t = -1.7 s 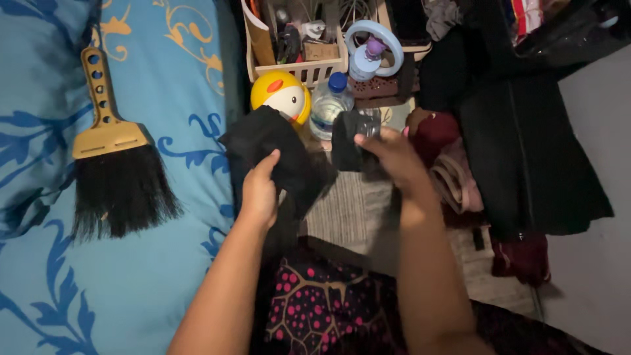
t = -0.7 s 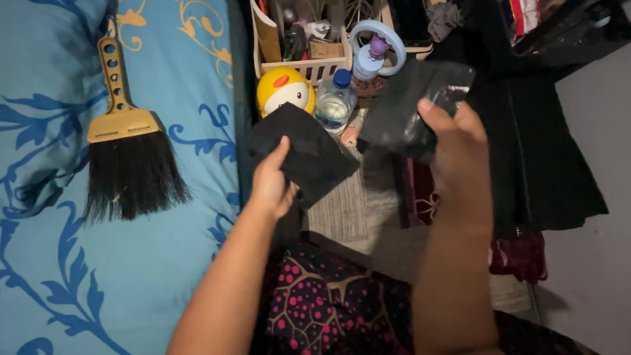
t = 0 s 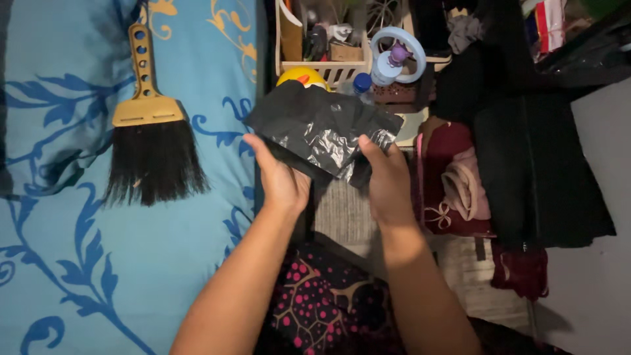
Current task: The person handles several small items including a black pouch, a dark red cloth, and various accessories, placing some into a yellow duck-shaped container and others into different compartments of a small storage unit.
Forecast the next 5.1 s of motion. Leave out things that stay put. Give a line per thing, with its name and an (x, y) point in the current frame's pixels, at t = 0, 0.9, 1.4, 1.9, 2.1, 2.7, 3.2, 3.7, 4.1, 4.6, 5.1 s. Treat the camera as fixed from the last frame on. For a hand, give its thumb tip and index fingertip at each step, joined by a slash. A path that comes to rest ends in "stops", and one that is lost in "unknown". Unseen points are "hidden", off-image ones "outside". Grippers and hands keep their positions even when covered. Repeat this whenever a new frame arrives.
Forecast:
folded black plastic bags: (301, 166) (318, 142) (352, 169) (362, 181) (353, 174) (349, 163) (361, 173) (356, 160) (358, 159) (368, 181) (355, 164)
glossy black plastic bag: (323, 130) (314, 133) (351, 147) hidden hidden hidden hidden hidden hidden hidden hidden
left hand: (247, 134)/(288, 110) (299, 138)/(301, 123) (346, 164)/(340, 139) (322, 170)/(321, 178) (321, 146)/(327, 129) (337, 164)/(331, 138) (320, 177)/(345, 167) (324, 156)/(331, 125) (343, 161)/(346, 152) (336, 161)/(357, 173) (354, 183)/(356, 189)
right hand: (365, 139)/(357, 129) (381, 155)/(381, 169) (363, 152)/(361, 149) (385, 146)/(368, 130) (363, 159)/(359, 152) (365, 149)/(363, 134) (381, 161)/(374, 156) (370, 160)/(365, 153) (375, 159)/(371, 149) (396, 176)/(390, 178) (394, 157)/(390, 112)

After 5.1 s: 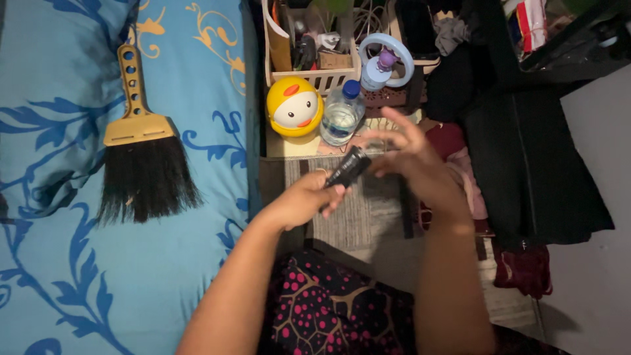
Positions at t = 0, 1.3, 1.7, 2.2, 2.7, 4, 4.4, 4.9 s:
folded black plastic bags: (345, 171) (300, 135) (352, 164) (328, 149) (288, 151) (343, 158) (342, 180) (344, 170)
thin rubber band: hidden (323, 153) (337, 162) (337, 156) (311, 159) hidden (341, 184) (341, 174)
left hand: (344, 189)/(347, 195) (294, 139)/(305, 138) (337, 177)/(336, 163) (328, 155)/(334, 161) (282, 136)/(296, 150) (331, 170)/(337, 150) (335, 179)/(336, 184) (336, 183)/(338, 181)
right hand: (382, 162)/(377, 118) (375, 147)/(361, 130) (335, 168)/(337, 153) (341, 168)/(351, 130) (351, 159)/(348, 185) (334, 167)/(342, 141) (335, 167)/(336, 154) (348, 163)/(352, 156)

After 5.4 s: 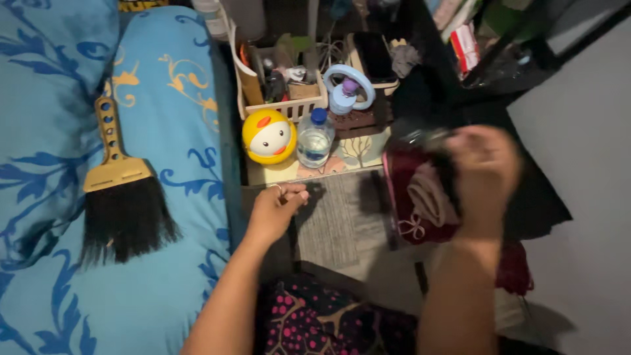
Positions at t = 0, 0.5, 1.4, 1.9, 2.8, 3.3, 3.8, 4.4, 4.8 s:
folded black plastic bags: (434, 141) (528, 61) hidden hidden hidden hidden hidden hidden hidden
yellow hand brush with black bristles: (118, 178) (118, 178) (118, 178) (121, 170) (379, 172) (369, 140) (335, 169) (367, 157) (356, 163)
clear water bottle with blue cap: (315, 140) (315, 140) (315, 140) (315, 140) (321, 136) (310, 196) (280, 181) stops
left hand: (305, 196)/(304, 190) (315, 205)/(309, 198) (313, 203)/(306, 194) (166, 177)/(85, 156) (328, 125)/(308, 100) (306, 177)/(288, 174) (286, 177)/(270, 167) (280, 170)/(260, 160) (280, 170)/(261, 159)
right hand: (457, 139)/(465, 134) (525, 68)/(534, 57) (532, 63)/(532, 54) (327, 159)/(320, 154) (385, 167)/(379, 163) (361, 151)/(359, 144) (338, 182)/(331, 175) (363, 172)/(356, 167) (356, 171)/(349, 175)

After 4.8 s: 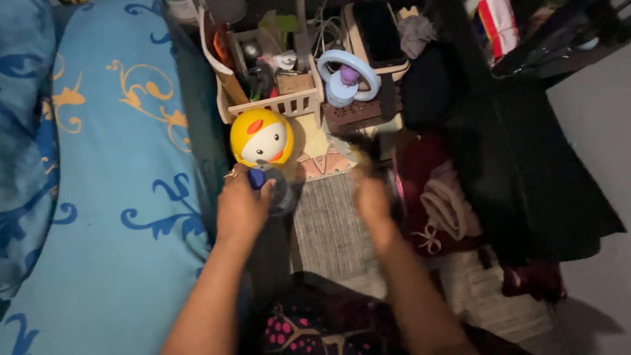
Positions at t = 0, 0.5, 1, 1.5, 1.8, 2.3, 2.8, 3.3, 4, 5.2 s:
yellow hand brush with black bristles: (362, 160) (327, 177) (342, 161) (362, 164) (324, 142) (320, 166) (316, 139) (316, 168) (315, 165) (337, 148)
clear water bottle with blue cap: (270, 190) (274, 193) (274, 191) (273, 191) (272, 190) (272, 186) (269, 187) (268, 184) (268, 177) (268, 177)
right hand: (361, 170)/(354, 173) (335, 190)/(337, 194) (337, 177)/(339, 181) (349, 181)/(349, 185) (339, 157)/(331, 153) (327, 156)/(323, 157) (329, 143)/(321, 141) (322, 161)/(319, 158) (328, 172)/(327, 169) (334, 147)/(331, 143)

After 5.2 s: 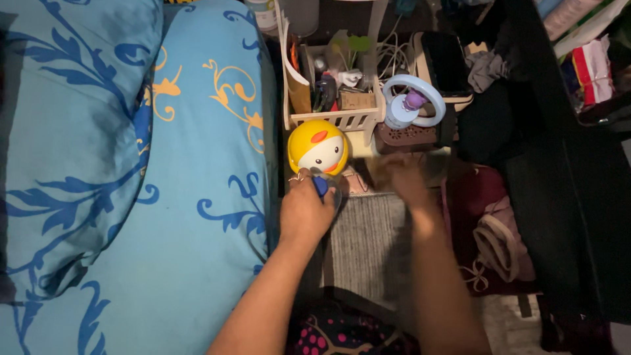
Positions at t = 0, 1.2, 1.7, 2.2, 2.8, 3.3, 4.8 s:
yellow hand brush with black bristles: (383, 173) (363, 201) (409, 174) (397, 194) (394, 184) (414, 172) (373, 199)
right hand: (381, 171)/(379, 167) (376, 194)/(379, 195) (411, 190)/(411, 184) (389, 208)/(388, 207) (389, 206)/(390, 210) (400, 179)/(402, 175) (379, 191)/(380, 192)

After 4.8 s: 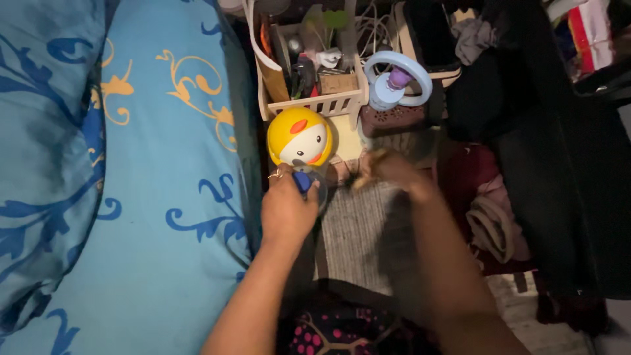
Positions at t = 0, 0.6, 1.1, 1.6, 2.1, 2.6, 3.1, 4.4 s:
yellow hand brush with black bristles: (362, 181) (380, 148) (359, 174) (376, 157) (383, 178) (410, 210) (411, 202) (402, 198)
clear water bottle with blue cap: (310, 189) (311, 185) (312, 185) (312, 186) (314, 192) (339, 185) (424, 149) (414, 146)
left hand: (315, 183)/(288, 167) (315, 181)/(289, 167) (317, 182)/(290, 166) (317, 181)/(290, 166) (320, 185)/(295, 172) (349, 174)/(322, 164) (428, 146)/(412, 121) (323, 166)/(270, 125)
right hand: (368, 172)/(369, 174) (384, 154)/(383, 150) (371, 152)/(370, 160) (397, 160)/(405, 157) (398, 184)/(401, 179) (426, 203)/(429, 201) (418, 208)/(421, 203) (412, 198)/(413, 194)

